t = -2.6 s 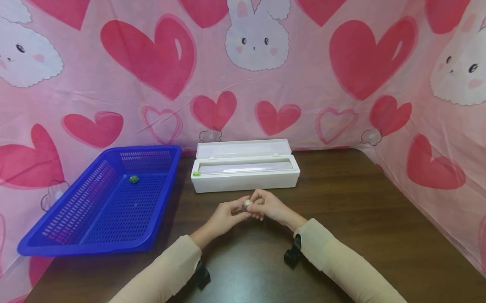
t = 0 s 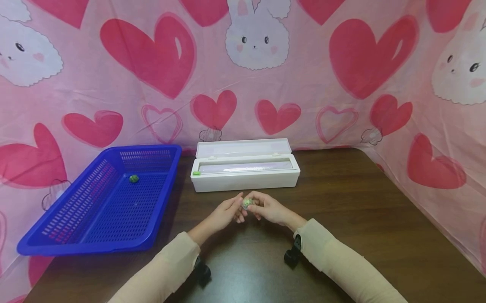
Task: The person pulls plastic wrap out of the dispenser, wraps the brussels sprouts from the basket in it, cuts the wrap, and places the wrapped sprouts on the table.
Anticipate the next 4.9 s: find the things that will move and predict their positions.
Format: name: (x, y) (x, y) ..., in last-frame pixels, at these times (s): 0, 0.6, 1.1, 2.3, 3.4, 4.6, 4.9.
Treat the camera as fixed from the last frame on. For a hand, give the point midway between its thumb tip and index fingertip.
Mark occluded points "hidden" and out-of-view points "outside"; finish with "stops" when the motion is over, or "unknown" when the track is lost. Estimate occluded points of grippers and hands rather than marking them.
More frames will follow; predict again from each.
left hand: (244, 199) (243, 211) (246, 213) (244, 210) (243, 203) (247, 212) (247, 209)

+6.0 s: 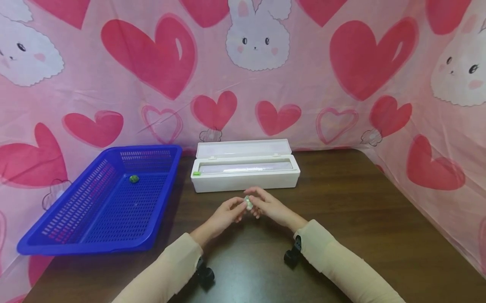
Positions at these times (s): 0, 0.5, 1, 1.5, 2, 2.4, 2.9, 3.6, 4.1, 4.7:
brussels sprout in plastic wrap: (248, 204) (249, 202) (249, 200) (249, 203) (249, 199) (251, 197) (257, 193) (266, 189) (276, 186) (286, 184)
left hand: (247, 205) (248, 207) (249, 205) (249, 204) (249, 201) (252, 199) (244, 189) (226, 175) (220, 170) (213, 165)
right hand: (246, 197) (245, 205) (246, 201) (248, 203) (247, 202) (250, 201) (256, 197) (266, 192) (275, 189) (285, 186)

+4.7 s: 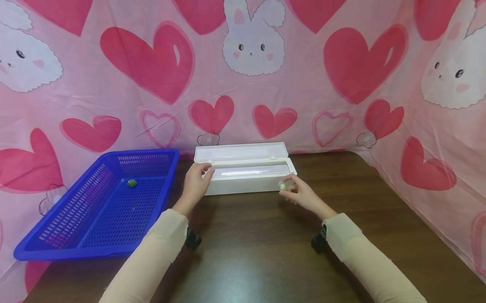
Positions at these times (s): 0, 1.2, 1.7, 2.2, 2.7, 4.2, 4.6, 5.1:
brussels sprout in plastic wrap: (283, 186) (295, 195) (296, 198) stops
left hand: (211, 168) (207, 177) (206, 177) (206, 175) (205, 175) (205, 171) (205, 169) (204, 166)
right hand: (282, 188) (295, 198) (296, 201) (296, 201) (300, 196) (283, 170) (283, 167) (285, 163)

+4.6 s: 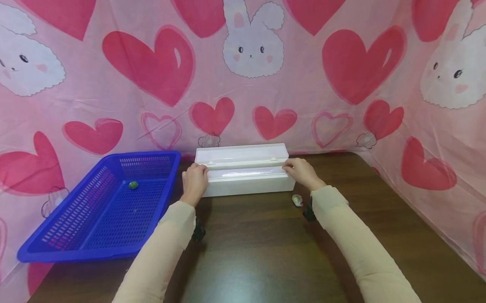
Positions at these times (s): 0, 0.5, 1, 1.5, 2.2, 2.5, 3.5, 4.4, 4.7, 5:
clear plastic wrap sheet: (246, 170) (246, 169) (246, 167) (246, 165) (245, 163) (245, 163) (246, 162) (249, 174) (253, 190) (255, 207)
left hand: (206, 170) (205, 168) (203, 163) (201, 159) (197, 153) (196, 151) (190, 147) (193, 169) (198, 188) (205, 212)
right hand: (283, 168) (286, 164) (288, 160) (290, 156) (292, 151) (294, 149) (303, 146) (313, 175) (314, 194) (312, 213)

